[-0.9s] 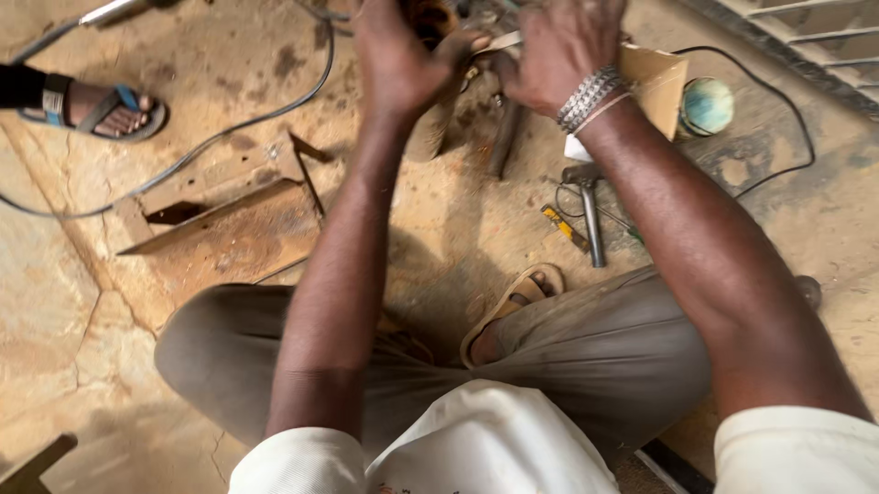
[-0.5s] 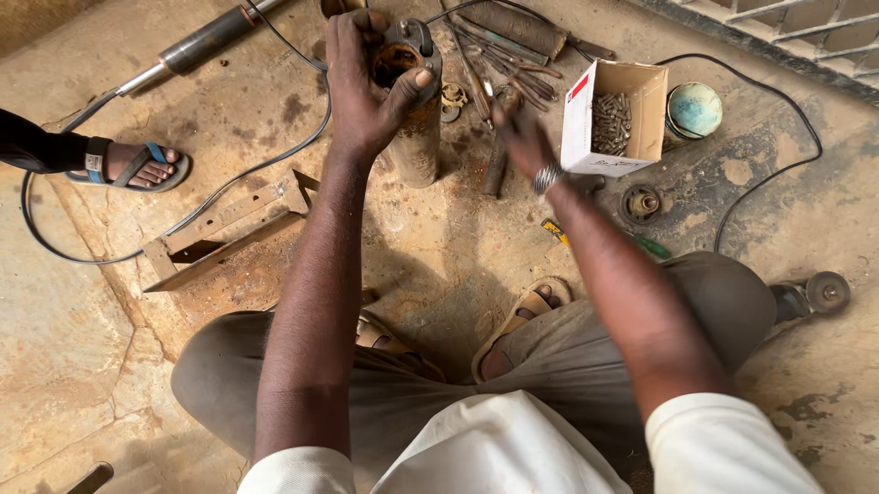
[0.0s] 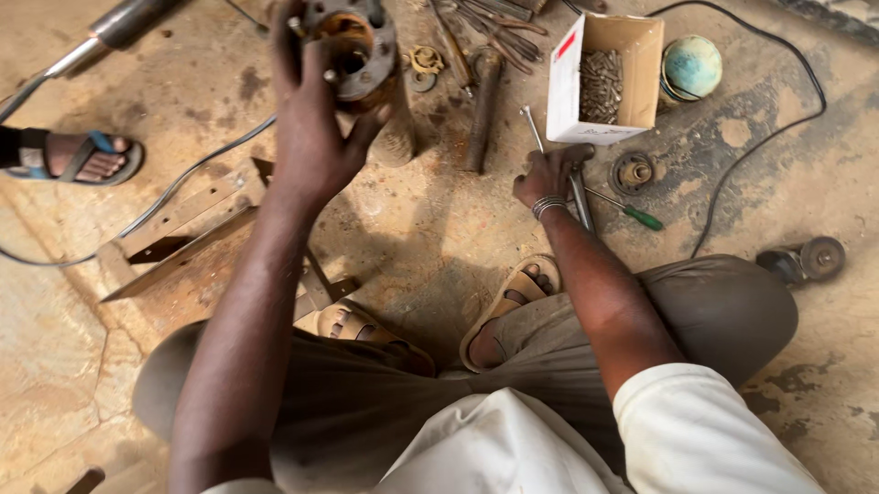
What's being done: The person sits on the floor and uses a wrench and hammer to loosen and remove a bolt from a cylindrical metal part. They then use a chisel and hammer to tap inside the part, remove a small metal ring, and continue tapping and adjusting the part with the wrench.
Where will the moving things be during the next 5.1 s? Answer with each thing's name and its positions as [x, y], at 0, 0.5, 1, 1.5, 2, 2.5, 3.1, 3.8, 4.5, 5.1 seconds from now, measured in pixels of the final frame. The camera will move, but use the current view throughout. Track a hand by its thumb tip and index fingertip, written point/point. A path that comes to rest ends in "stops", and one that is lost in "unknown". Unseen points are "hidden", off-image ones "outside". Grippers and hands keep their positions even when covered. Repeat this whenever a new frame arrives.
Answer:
rusty cylindrical metal part: [364, 80] [358, 59] [363, 69] [361, 71] [356, 74] [357, 77] [369, 64] [366, 62] [359, 74] [364, 77]
hammer with metal handle: [580, 195] [572, 168] [521, 158] [445, 59] [410, 31] [432, 38] outside outside [322, 14] [347, 14]
left hand: [384, 100]/[338, 36] [383, 114]/[294, 1] [354, 95]/outside [372, 85]/[302, 1] [370, 92]/[300, 3] [390, 104]/[291, 4] [376, 109]/[306, 19] stops
right hand: [516, 177]/[532, 148] [557, 184]/[595, 148] [499, 113]/[511, 134] [429, 49]/outside outside [444, 33]/outside outside outside [352, 12]/outside [371, 21]/outside

